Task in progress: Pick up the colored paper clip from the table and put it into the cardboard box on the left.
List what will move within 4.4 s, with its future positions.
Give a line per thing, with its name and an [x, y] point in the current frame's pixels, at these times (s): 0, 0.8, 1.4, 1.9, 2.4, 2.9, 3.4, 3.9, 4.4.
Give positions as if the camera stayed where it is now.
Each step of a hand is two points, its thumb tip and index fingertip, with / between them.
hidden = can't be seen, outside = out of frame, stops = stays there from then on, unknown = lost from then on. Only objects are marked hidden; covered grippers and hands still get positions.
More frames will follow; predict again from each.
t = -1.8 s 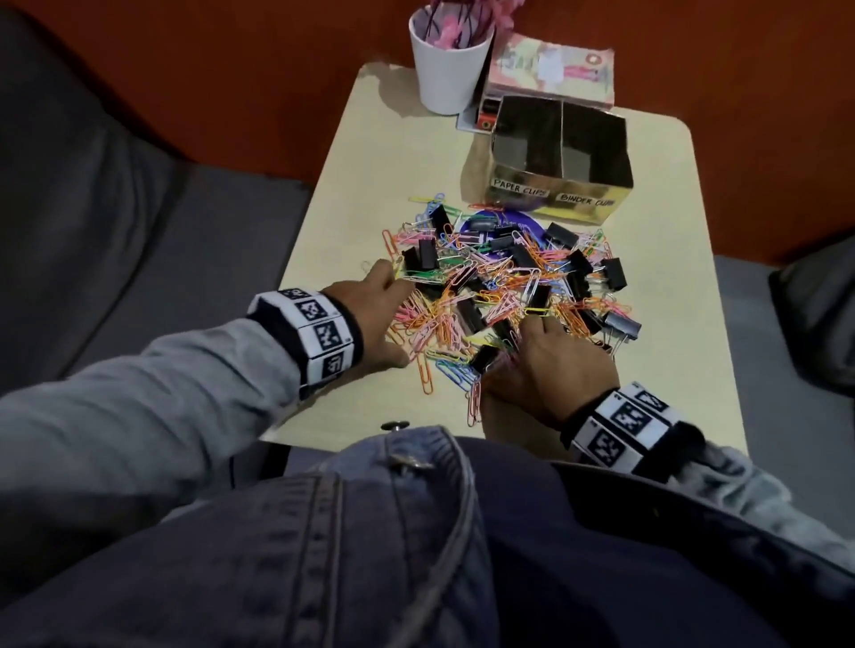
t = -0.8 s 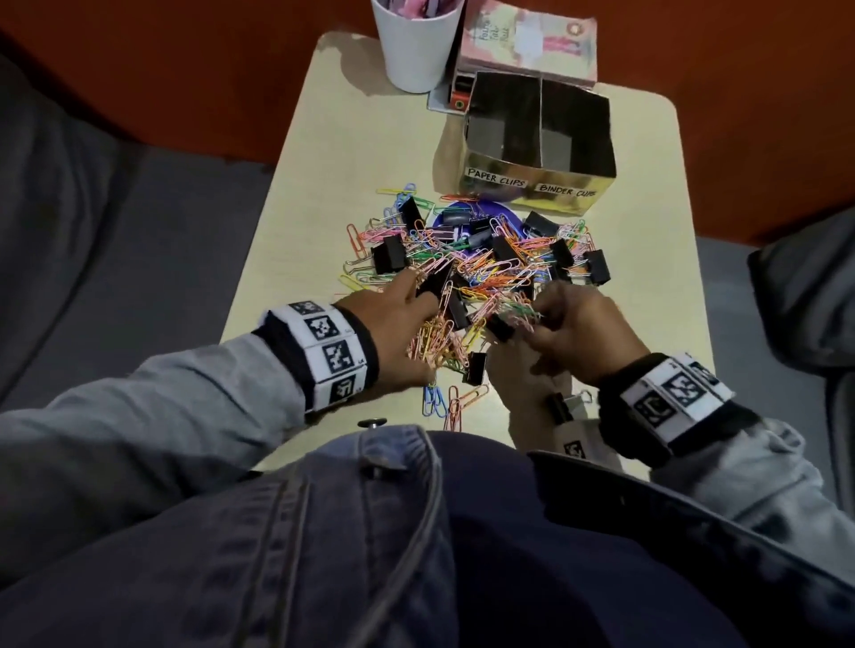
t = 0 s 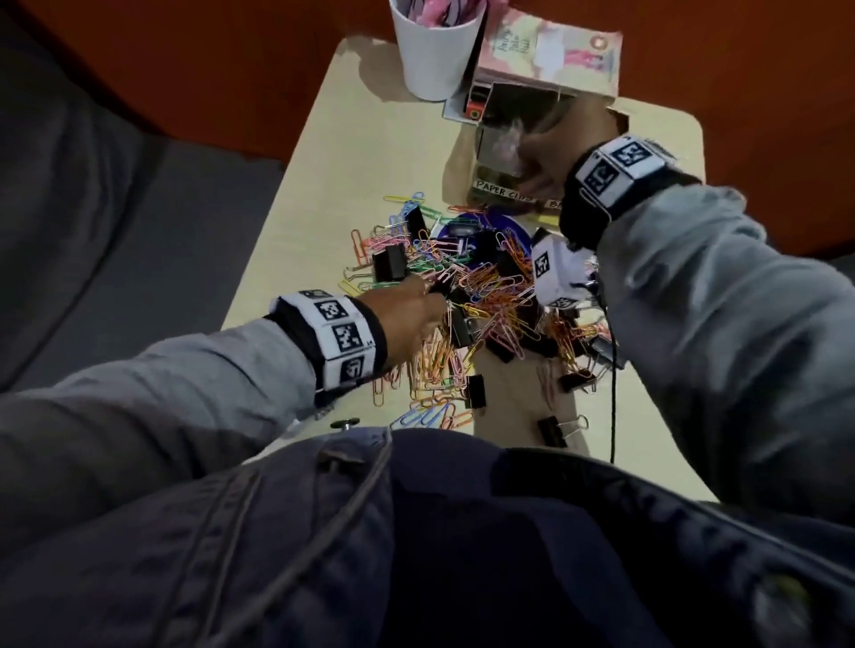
bunch of pink and orange paper clips: [433, 350] [463, 249] [487, 167] [487, 167] hidden hidden hidden hidden hidden
small bunch of colored paper clips: hidden hidden hidden [491, 271] [510, 114] hidden hidden hidden hidden
bunch of green and yellow paper clips: hidden hidden hidden hidden hidden [394, 330] [394, 330] [393, 331] [401, 353]

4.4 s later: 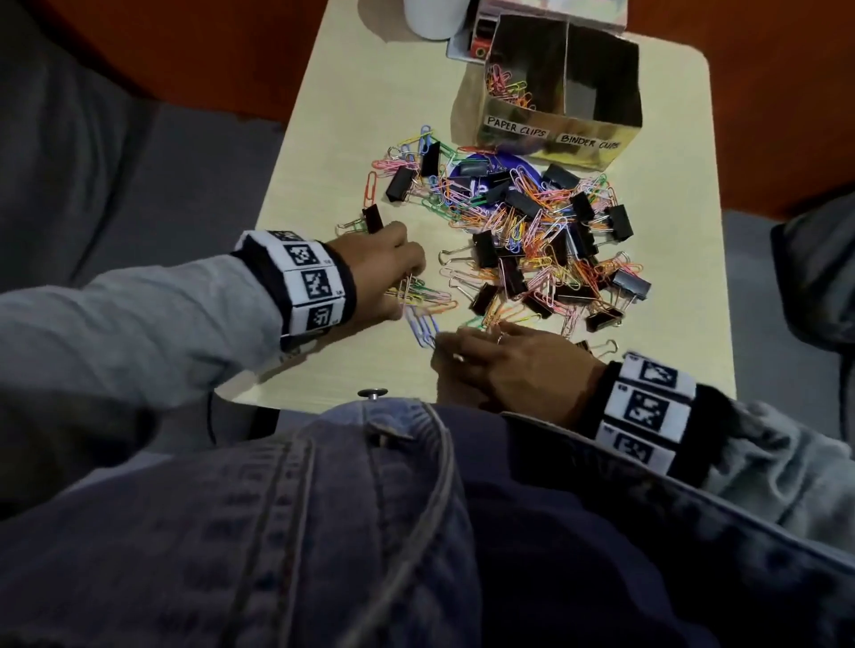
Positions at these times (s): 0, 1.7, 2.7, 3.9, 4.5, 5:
left hand: [399, 313]/[417, 264] [534, 88]/[532, 72] [421, 278]/[427, 261] [461, 229]/[464, 186] [453, 246]/[458, 202] [440, 248]/[438, 199]
right hand: [473, 389]/[453, 374] [535, 257]/[524, 231] [557, 212]/[551, 205] [539, 228]/[536, 199] [522, 233]/[496, 192] [522, 236]/[500, 199]

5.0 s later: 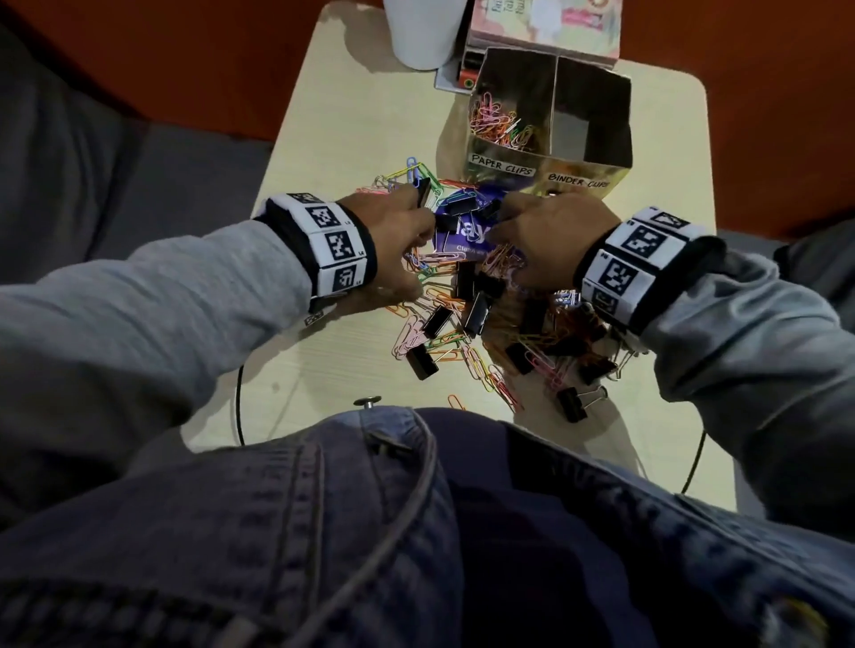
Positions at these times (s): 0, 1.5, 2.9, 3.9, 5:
bunch of pink, blue and yellow paper clips: [401, 179] [401, 179] [401, 179] [401, 179] [414, 196]
black binder clip: hidden [447, 237] [474, 206] [372, 262] [371, 286]
black binder clip: hidden hidden hidden [346, 288] [340, 308]
left hand: [423, 290]/[422, 238] [439, 252]/[425, 251] [464, 224]/[464, 213] [356, 264]/[372, 243] [378, 214]/[401, 169]
right hand: [508, 278]/[487, 238] [492, 266]/[491, 254] [495, 243]/[512, 244] [481, 271]/[463, 257] [462, 252]/[461, 229]

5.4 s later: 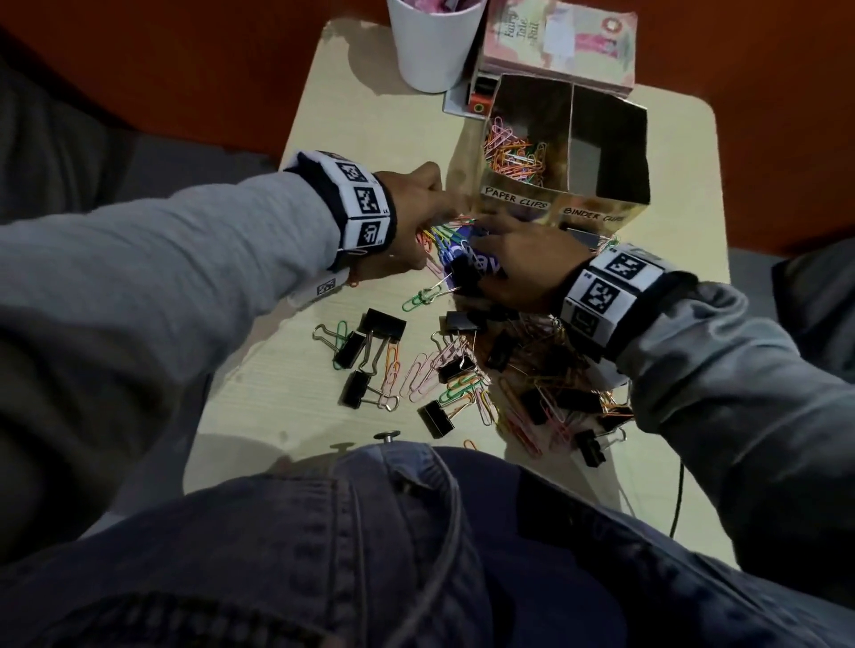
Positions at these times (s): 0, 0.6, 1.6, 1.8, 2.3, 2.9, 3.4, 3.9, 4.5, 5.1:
bunch of pink, blue and yellow paper clips: [441, 244] [458, 249] [511, 142] hidden hidden hidden hidden hidden hidden hidden
bunch of red and pink paper clips: hidden hidden hidden hidden [432, 255] [433, 245] [430, 246] [461, 183] [508, 88] hidden
black binder clip: [382, 325] [382, 325] [382, 325] [382, 325] [382, 325] [382, 325] [382, 325] [385, 329] [401, 253] hidden
black binder clip: [350, 350] [350, 350] [350, 350] [350, 350] [350, 350] [350, 350] [350, 350] [350, 350] [377, 285] [404, 293]
left hand: [423, 261]/[453, 207] [433, 248]/[446, 223] [416, 195]/[433, 144] [365, 293]/[376, 215] [427, 274]/[429, 221] [420, 249]/[421, 225] [403, 259]/[418, 215] [396, 317]/[397, 268] [408, 265]/[404, 241] [429, 241]/[435, 228]
right hand: [473, 282]/[468, 251] [492, 298]/[468, 285] [454, 265]/[472, 229] [454, 262]/[462, 234] [466, 255]/[463, 240] [454, 248]/[463, 228] [434, 260]/[443, 226] [437, 239]/[430, 225] [514, 104]/[518, 90] [546, 204]/[542, 209]

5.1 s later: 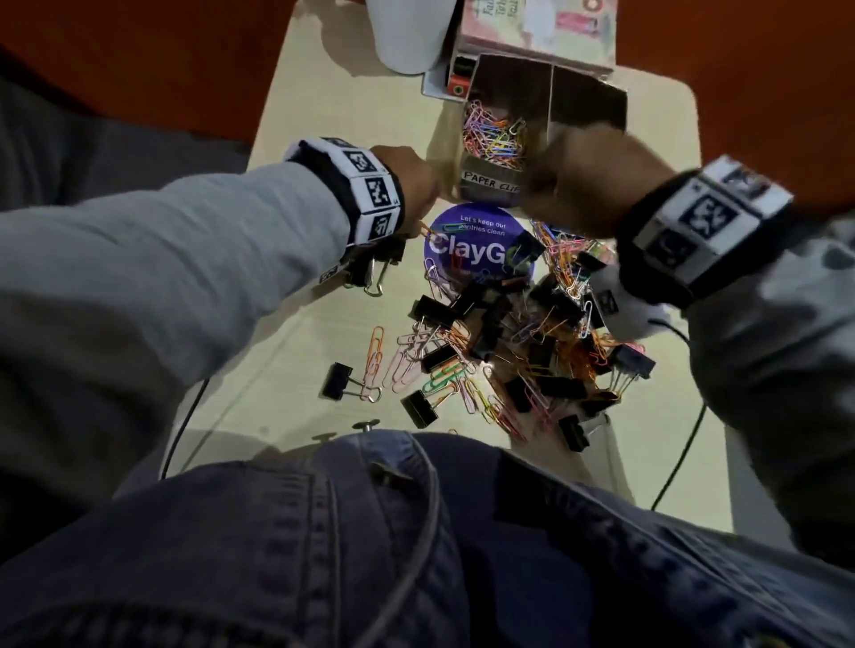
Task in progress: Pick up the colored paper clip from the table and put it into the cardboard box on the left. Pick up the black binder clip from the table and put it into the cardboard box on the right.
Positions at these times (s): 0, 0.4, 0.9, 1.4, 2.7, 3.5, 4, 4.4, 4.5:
bunch of blue and pink paper clips: hidden hidden [458, 261] [457, 255] [532, 120] hidden hidden hidden hidden
linked green and blue paper clips: hidden hidden hidden hidden hidden hidden [587, 244] [546, 122] [538, 98]
left hand: [410, 228]/[415, 214] [449, 271]/[463, 226] [459, 257]/[468, 209] [446, 260]/[466, 227] [503, 129]/[516, 118] [505, 273]/[520, 252] [453, 281]/[497, 256] [449, 295]/[475, 286] [447, 291]/[474, 271]
right hand: [527, 188]/[524, 194] [493, 304]/[466, 256] [489, 332]/[460, 298] [474, 290]/[476, 257] [602, 268]/[587, 224] [543, 271]/[550, 254] [585, 221]/[583, 210] unknown

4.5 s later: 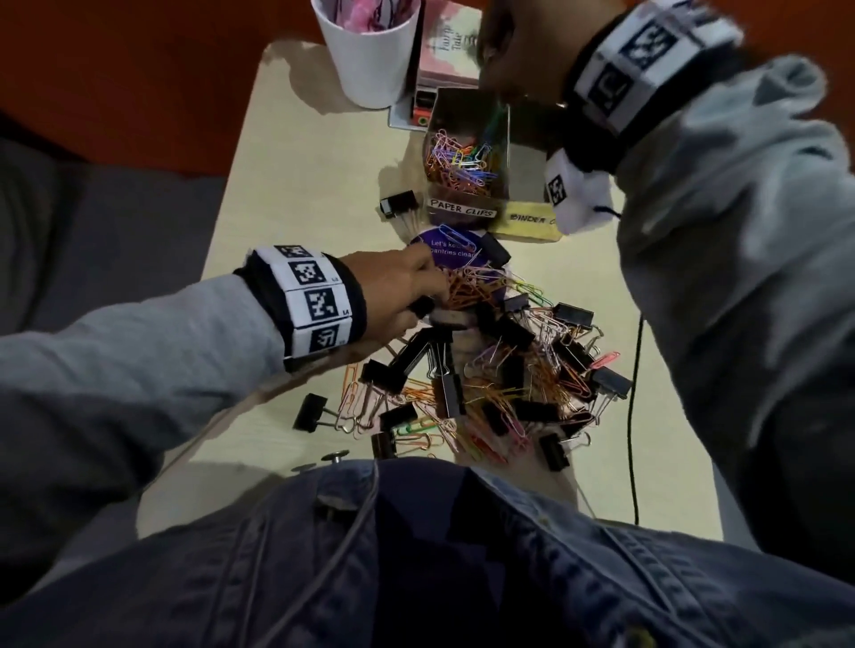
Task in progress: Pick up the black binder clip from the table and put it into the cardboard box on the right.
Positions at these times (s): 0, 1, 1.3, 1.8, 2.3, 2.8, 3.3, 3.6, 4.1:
bunch of orange paper clips: [469, 286] [468, 294] [467, 297] [449, 274] [448, 205] [498, 111] [465, 172] stops
left hand: [419, 316]/[446, 294] [454, 303]/[474, 255] [454, 301]/[462, 275] [435, 273]/[445, 260] [442, 209]/[437, 194] [497, 113]/[488, 104] [399, 163]/[405, 155] [359, 305]/[356, 271] [351, 294]/[349, 296]
right hand: [490, 76]/[489, 49] [489, 286]/[488, 274] [497, 300]/[484, 294] [486, 286]/[477, 260] [483, 258]/[486, 246] [430, 281]/[435, 265] [410, 274]/[404, 256] [410, 289]/[409, 274] [459, 197]/[465, 195]

